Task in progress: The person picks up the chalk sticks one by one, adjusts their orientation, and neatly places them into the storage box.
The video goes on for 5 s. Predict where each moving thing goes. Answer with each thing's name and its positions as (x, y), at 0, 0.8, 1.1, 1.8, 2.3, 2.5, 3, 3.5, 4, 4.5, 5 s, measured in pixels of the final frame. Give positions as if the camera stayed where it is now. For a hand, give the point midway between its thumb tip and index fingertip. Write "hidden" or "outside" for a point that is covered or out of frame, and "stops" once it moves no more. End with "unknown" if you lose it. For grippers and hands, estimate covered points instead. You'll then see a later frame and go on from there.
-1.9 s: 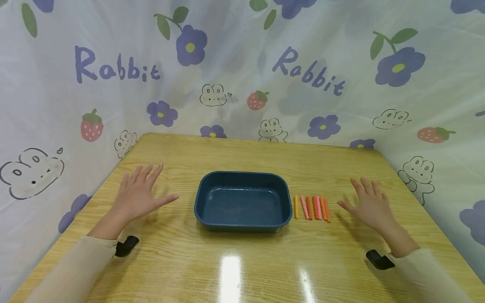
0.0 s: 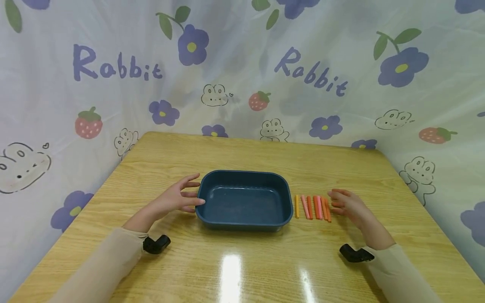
orange chalk stick: (328, 210) (328, 211) (329, 211) (329, 206) (327, 197) (325, 195) (318, 188) (309, 183) (298, 179) (288, 175) (278, 173)
right hand: (325, 192) (320, 207) (320, 207) (322, 200) (322, 191) (320, 188) (313, 182) (302, 177) (292, 173) (283, 170) (272, 166)

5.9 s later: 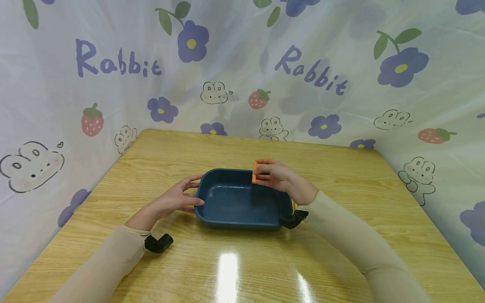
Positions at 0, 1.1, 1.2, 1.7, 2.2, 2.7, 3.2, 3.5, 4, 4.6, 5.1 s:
orange chalk stick: (255, 173) (222, 178) (221, 180) (218, 188) (217, 195) (217, 199) stops
right hand: (248, 166) (213, 173) (211, 175) (207, 186) (207, 194) (206, 194) (205, 184) (209, 183) (233, 188) (265, 191) (285, 193)

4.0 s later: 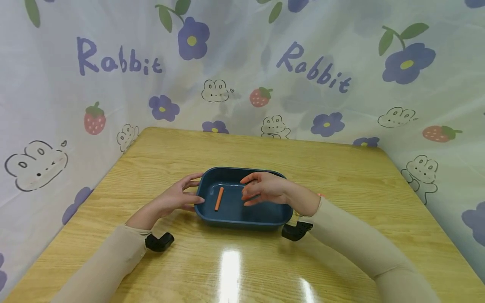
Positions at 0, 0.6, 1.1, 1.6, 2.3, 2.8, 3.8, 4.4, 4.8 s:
orange chalk stick: (320, 200) (320, 200) (320, 200) (320, 200) (320, 200) (322, 207) (314, 192) (297, 183) (286, 177)
right hand: (234, 188) (267, 191) (286, 193) (306, 195) (317, 201) (315, 203) (311, 187) (294, 177) (281, 172)

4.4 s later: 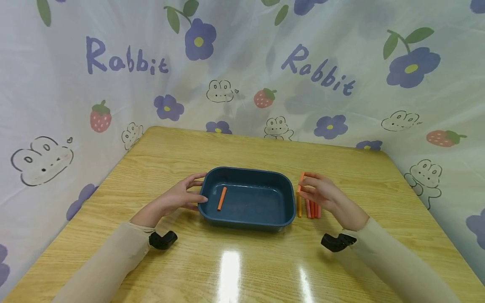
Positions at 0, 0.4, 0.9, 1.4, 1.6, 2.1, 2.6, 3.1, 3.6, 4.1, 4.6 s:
orange chalk stick: (300, 183) (289, 177) (273, 176) (255, 173) (248, 174) (235, 179) (229, 189) (226, 196) stops
right hand: (297, 178) (285, 172) (269, 170) (248, 168) (240, 170) (226, 176) (221, 188) (219, 194) (218, 192) (222, 181) (236, 175)

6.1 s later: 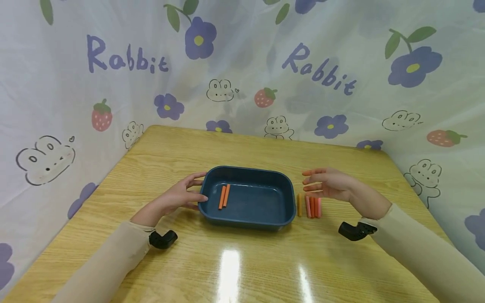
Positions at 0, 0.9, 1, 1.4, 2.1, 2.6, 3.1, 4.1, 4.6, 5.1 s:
pink chalk stick: (320, 206) (320, 206) (320, 206) (320, 206) (319, 207) (320, 201) (313, 192) (295, 178) (275, 177) (254, 180)
right hand: (297, 178) (324, 200) (322, 200) (316, 200) (312, 204) (314, 195) (307, 186) (290, 173) (269, 171) (246, 174)

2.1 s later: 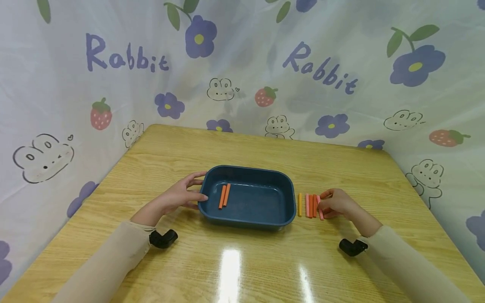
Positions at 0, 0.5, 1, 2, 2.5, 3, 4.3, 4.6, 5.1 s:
pink chalk stick: (320, 207) (321, 201) (314, 192) (295, 178) (276, 177) (255, 179) (230, 194) stops
right hand: (312, 204) (314, 195) (308, 186) (290, 172) (269, 170) (246, 173) (225, 191) (225, 190) (229, 182)

